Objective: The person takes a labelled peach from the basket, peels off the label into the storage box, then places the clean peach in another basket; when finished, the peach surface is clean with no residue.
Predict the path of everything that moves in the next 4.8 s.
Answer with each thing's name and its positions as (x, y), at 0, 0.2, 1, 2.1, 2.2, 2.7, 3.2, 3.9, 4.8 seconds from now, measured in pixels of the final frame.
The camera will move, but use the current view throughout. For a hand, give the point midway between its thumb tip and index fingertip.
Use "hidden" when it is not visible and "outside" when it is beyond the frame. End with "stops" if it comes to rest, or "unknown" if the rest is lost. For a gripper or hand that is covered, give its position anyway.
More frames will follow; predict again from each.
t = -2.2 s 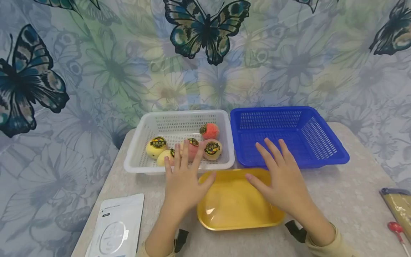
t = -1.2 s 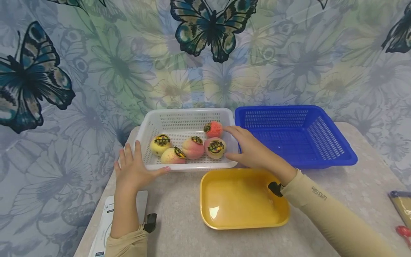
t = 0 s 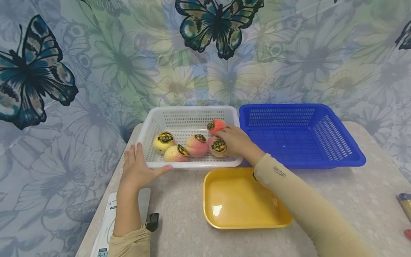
pink and yellow peach: (218, 146) (217, 146) (217, 148) (219, 134) (219, 134) (226, 135) (238, 138) (246, 148) (245, 159)
round black and yellow sticker label: (219, 146) (219, 146) (217, 148) (218, 135) (219, 135) (229, 135) (243, 138) (252, 149) (252, 161)
right hand: (211, 145) (212, 145) (210, 149) (212, 136) (213, 136) (219, 137) (232, 138) (239, 148) (237, 158)

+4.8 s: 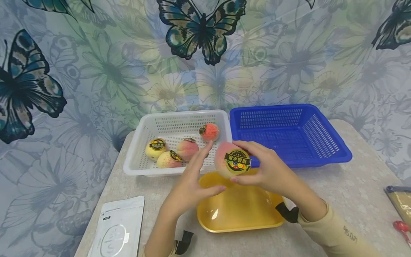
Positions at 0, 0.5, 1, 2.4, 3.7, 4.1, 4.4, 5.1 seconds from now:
pink and yellow peach: (232, 160) (229, 164) (226, 166) (224, 163) (216, 162) stops
round black and yellow sticker label: (238, 161) (236, 164) (234, 166) (233, 163) (250, 171) (256, 180) (252, 181) (246, 195)
left hand: (213, 165) (222, 166) (221, 165) (220, 163) (213, 162) stops
right hand: (226, 160) (224, 165) (225, 167) (233, 161) (250, 169) (252, 179) (249, 181) (244, 198)

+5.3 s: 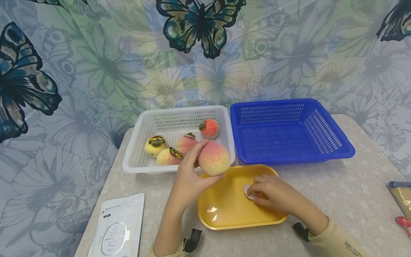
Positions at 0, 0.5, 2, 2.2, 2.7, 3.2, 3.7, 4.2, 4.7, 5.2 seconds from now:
pink and yellow peach: (215, 158) (215, 158) (226, 161) (235, 159) (262, 147) (289, 134) (302, 132) (300, 142) (300, 147) (298, 149)
left hand: (211, 158) (212, 159) (223, 161) (232, 160) (261, 145) (286, 131) (297, 130) (294, 139) (295, 143) (306, 130)
right hand: (245, 198) (245, 191) (312, 155) (324, 149) (330, 142) stops

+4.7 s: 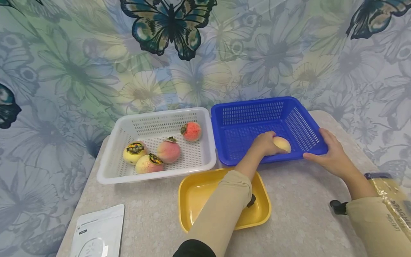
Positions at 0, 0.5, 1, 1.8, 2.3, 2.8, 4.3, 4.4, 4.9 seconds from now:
left hand: (275, 142) (284, 128) (300, 114) (131, 149) (117, 163) (117, 167) stops
right hand: (307, 140) (307, 140) (307, 140) (306, 140) (253, 129) (185, 141) (164, 150) (163, 150) (164, 153)

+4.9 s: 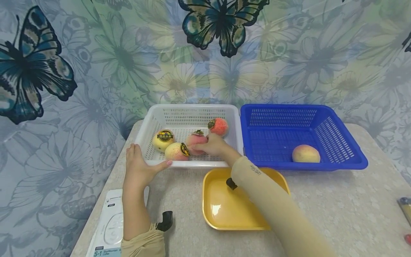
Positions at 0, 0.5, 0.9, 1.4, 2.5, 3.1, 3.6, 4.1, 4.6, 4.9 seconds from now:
pink and yellow peach: (197, 143) (202, 139) (204, 134) (214, 135) (218, 149) (218, 147) (222, 150) (222, 151) (221, 151) (216, 149)
round black and yellow sticker label: (198, 133) (203, 128) (204, 125) (217, 126) (222, 142) (223, 137) (227, 139) (230, 139) (243, 142) (250, 161)
right hand: (192, 145) (197, 140) (199, 135) (211, 133) (216, 149) (228, 144) (230, 148) (232, 142) (245, 140) (250, 155)

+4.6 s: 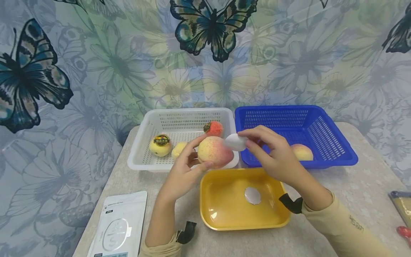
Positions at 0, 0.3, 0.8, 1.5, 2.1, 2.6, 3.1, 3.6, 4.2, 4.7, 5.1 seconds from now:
pink and yellow peach: (215, 152) (211, 150) (210, 149) (211, 150) (213, 151) (225, 155) (242, 150) (261, 143) (271, 145) (273, 146) (274, 147)
round black and yellow sticker label: (236, 142) (243, 161) (236, 200) (237, 213) stops
left hand: (206, 149) (200, 147) (199, 147) (200, 147) (203, 148) (217, 152) (238, 146) (258, 140) (268, 141) (272, 141) (272, 141)
right hand: (237, 140) (243, 155) (232, 192) (232, 206) (234, 203) (271, 176) (319, 148) (326, 147) stops

